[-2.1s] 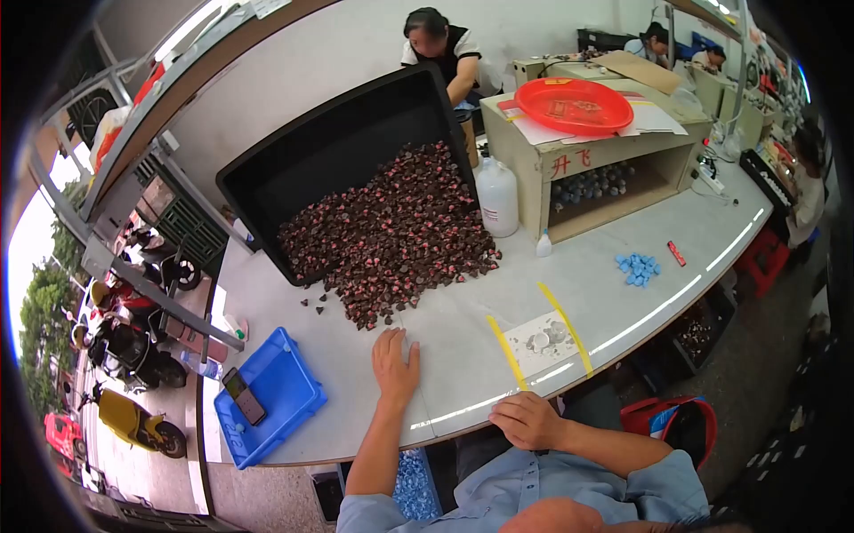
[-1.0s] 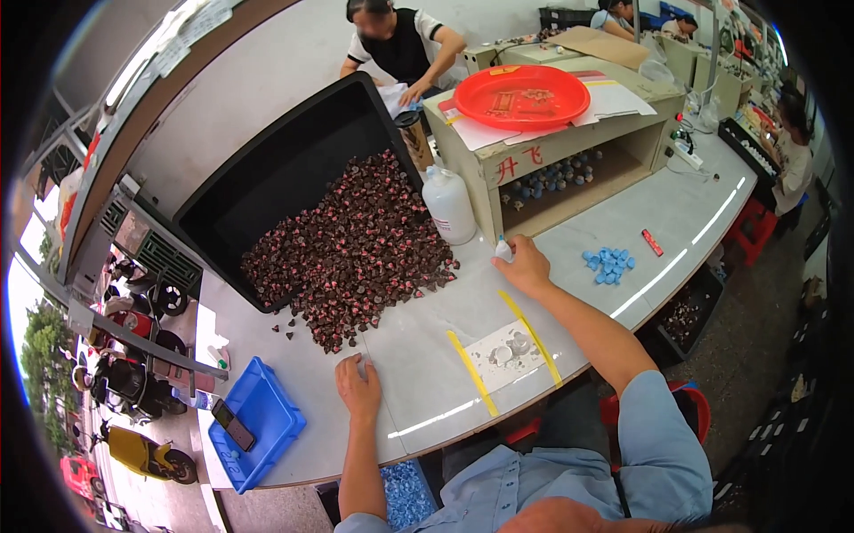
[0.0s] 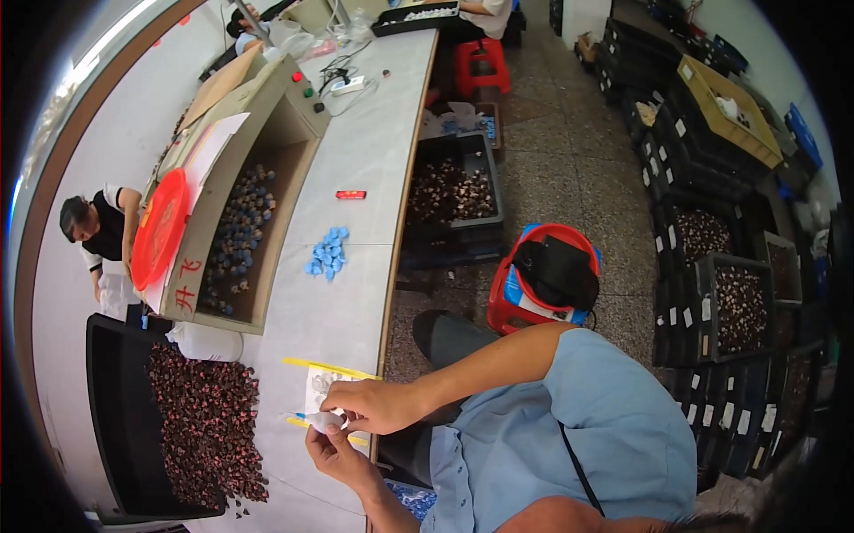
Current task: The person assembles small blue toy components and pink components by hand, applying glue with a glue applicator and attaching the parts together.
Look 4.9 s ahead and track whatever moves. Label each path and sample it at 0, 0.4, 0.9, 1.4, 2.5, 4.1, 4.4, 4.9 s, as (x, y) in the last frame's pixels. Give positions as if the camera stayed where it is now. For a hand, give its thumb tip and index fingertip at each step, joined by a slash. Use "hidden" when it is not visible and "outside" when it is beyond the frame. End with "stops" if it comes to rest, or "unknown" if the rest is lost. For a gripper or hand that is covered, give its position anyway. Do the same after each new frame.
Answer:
small white glue applicator bottle: (324, 421) (299, 457) (283, 469) (324, 491) (236, 460) (260, 523) (303, 508) outside
left hand: (328, 425)/(325, 414) (301, 457)/(297, 449) (283, 475)/(276, 461) (328, 498)/(309, 485) (265, 468)/(256, 459) (313, 489)/(286, 495) (345, 483)/(324, 488) (332, 508)/(322, 505)
right hand: (350, 429)/(330, 411) (520, 319)/(523, 310) (607, 285)/(605, 297) (601, 277)/(582, 278) (478, 250)/(475, 239) unknown

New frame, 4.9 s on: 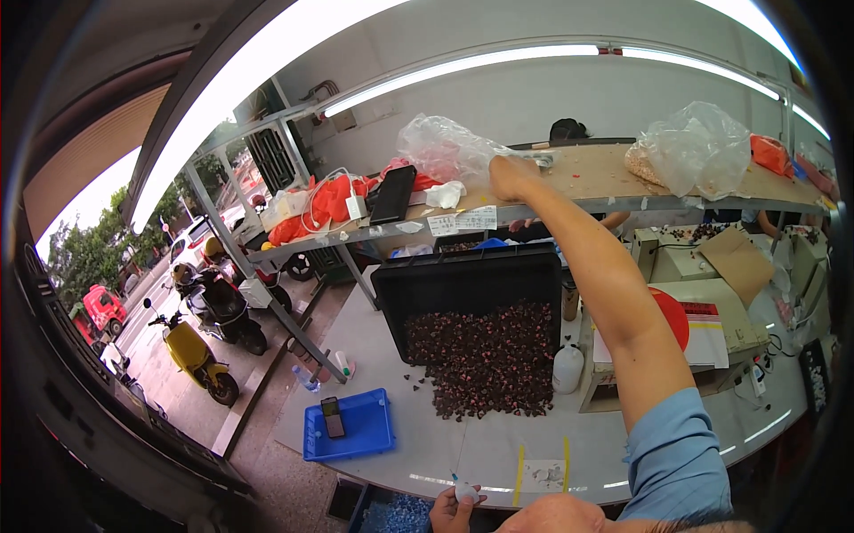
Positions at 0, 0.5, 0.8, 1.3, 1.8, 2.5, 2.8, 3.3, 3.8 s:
small white glue applicator bottle: (464, 493) (451, 498) (454, 497) (449, 496) (453, 490) (503, 443) (504, 434) (511, 435) (492, 447)
yellow glue needle tip: hidden hidden hidden hidden (518, 126) (604, 459) (605, 458) hidden hidden
left hand: (474, 497)/(467, 484) (461, 501)/(453, 489) (464, 498)/(456, 486) (457, 494)/(448, 482) (459, 493)/(455, 482) (506, 448)/(505, 437) (507, 439)/(507, 429) (516, 440)/(510, 431) (496, 450)/(492, 441)
right hand: (499, 183)/(497, 178) (485, 190)/(487, 186) (500, 190)/(497, 188) (513, 186)/(507, 180) (526, 136)/(525, 132) (607, 463)/(606, 459) (613, 457)/(612, 452) (644, 441)/(646, 434) (652, 432)/(653, 426)

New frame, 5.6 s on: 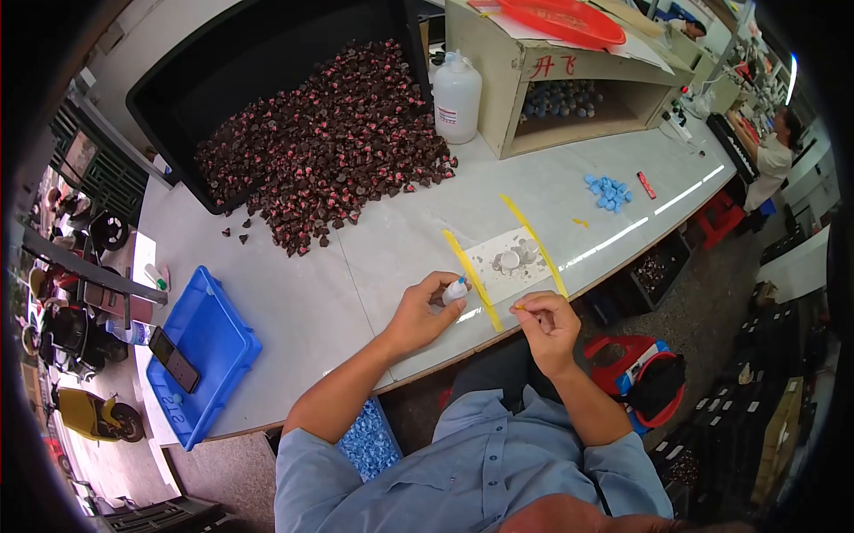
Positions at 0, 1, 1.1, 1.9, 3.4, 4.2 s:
yellow glue needle tip: (515, 309) (531, 305) (534, 304) (571, 222) stops
right hand: (518, 314)/(528, 309) (543, 307)/(542, 299) (546, 305)/(545, 298) (585, 224)/(586, 219) (505, 304)/(511, 297) (503, 298)/(511, 295)

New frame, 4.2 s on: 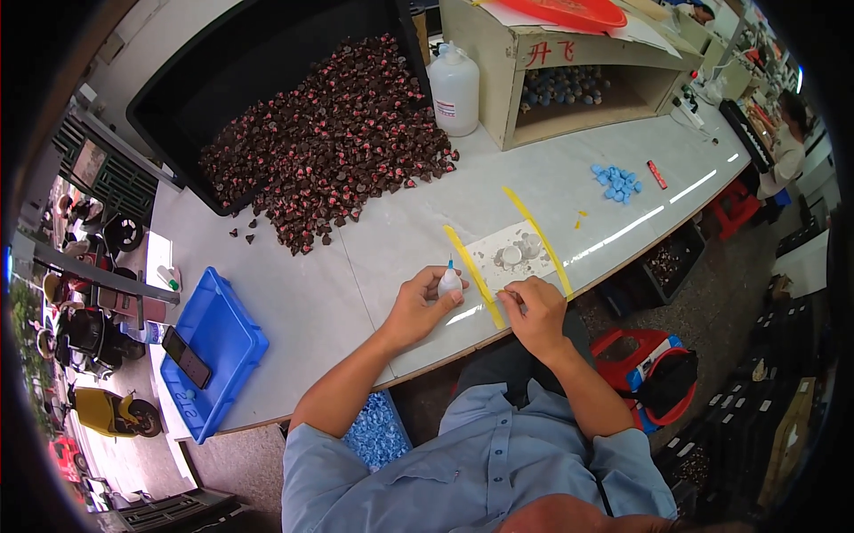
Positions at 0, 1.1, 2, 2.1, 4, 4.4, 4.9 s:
small white glue applicator bottle: (450, 281) (462, 297) (419, 269) stops
small plastic bag of pink tips: hidden hidden hidden hidden (147, 293) (211, 232) (483, 349)
left hand: (460, 293)/(457, 274) (473, 310)/(468, 288) (444, 261)/(429, 246) (444, 261)/(428, 245) (180, 285)/(177, 286) (217, 252)/(195, 235) (468, 346)/(448, 300)
right hand: (507, 294)/(514, 292) (510, 287)/(511, 287) (559, 262)/(558, 263) (559, 260)/(558, 262) (564, 268)/(573, 245) (566, 266)/(577, 242) (508, 340)/(478, 327)

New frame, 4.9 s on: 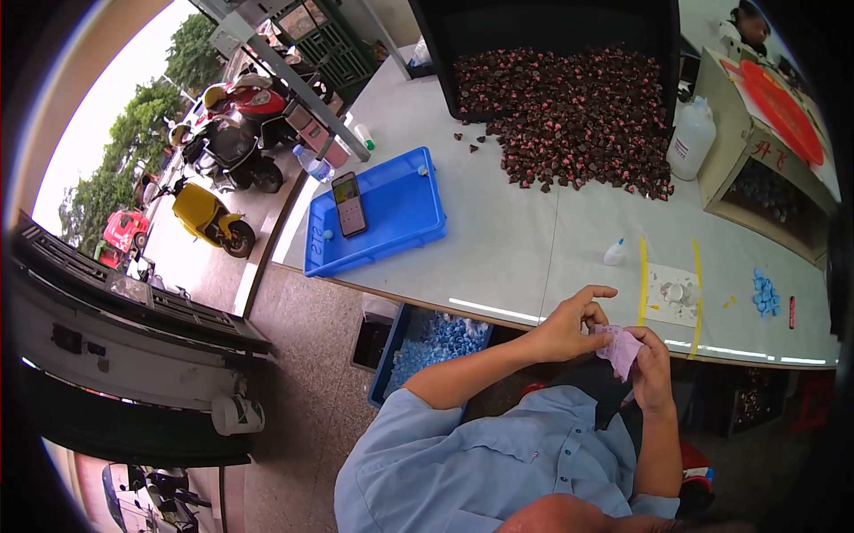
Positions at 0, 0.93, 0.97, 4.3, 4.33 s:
small plastic bag of pink tips: (618, 348) (659, 319) (661, 315) (684, 271) (684, 270)
left hand: (608, 338)/(616, 293) (601, 268)/(590, 229) (604, 267)/(595, 230) (606, 272)/(603, 259) (606, 272)/(602, 259)
right hand: (646, 348)/(622, 329) (668, 324)/(663, 326) (670, 321)/(665, 323) (696, 269)/(699, 274) (694, 270)/(698, 275)

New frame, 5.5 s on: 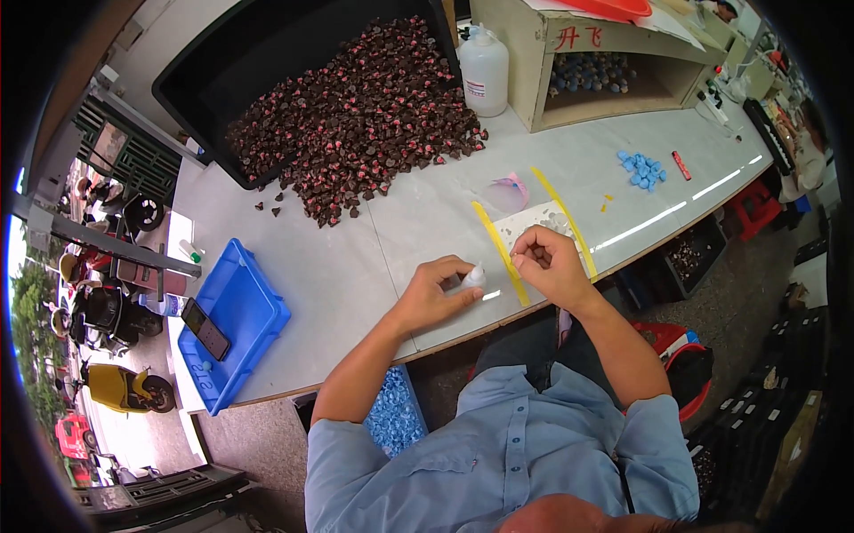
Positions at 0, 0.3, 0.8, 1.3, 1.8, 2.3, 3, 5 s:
small white glue applicator bottle: (472, 280) (478, 286) (483, 286) (486, 291) (485, 292) (471, 272) (484, 282) (610, 241)
yellow glue needle tip: (512, 253) (489, 269) (494, 272) (499, 282) (498, 281) (474, 257) (466, 264) (584, 246)
left hand: (479, 291)/(475, 274) (485, 300)/(483, 283) (489, 302)/(488, 282) (489, 306)/(494, 284) (492, 306)/(490, 286) (480, 285)/(479, 266) (483, 294)/(481, 267) (412, 255)/(404, 244)
right hand: (515, 262)/(518, 258) (496, 265)/(495, 259) (499, 273)/(499, 264) (515, 282)/(513, 274) (520, 280)/(514, 277) (507, 268)/(508, 235) (483, 297)/(484, 273) (601, 240)/(600, 231)

